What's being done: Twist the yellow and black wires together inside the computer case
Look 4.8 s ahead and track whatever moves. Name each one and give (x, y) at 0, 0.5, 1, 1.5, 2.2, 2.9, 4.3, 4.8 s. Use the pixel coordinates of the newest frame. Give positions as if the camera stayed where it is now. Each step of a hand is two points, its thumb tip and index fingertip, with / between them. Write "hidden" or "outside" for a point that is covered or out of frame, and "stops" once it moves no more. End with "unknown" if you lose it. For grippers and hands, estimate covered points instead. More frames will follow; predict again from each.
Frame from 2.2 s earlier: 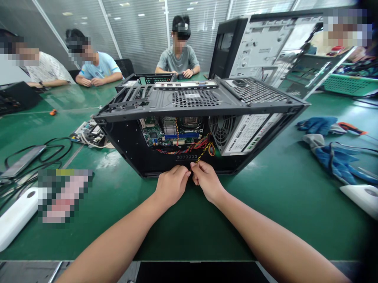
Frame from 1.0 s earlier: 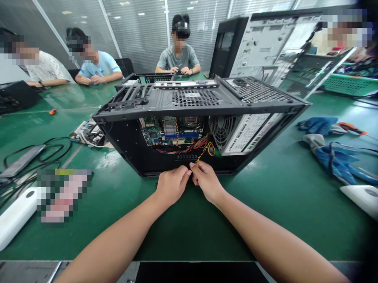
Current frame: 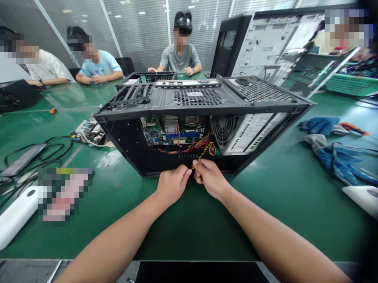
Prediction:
left hand: (188, 171)/(186, 178) (191, 173)/(188, 172) (190, 171)/(187, 175) (189, 171)/(189, 173) (190, 169)/(190, 172) (192, 167)/(193, 170) (193, 169)/(192, 174) (193, 169)/(191, 175)

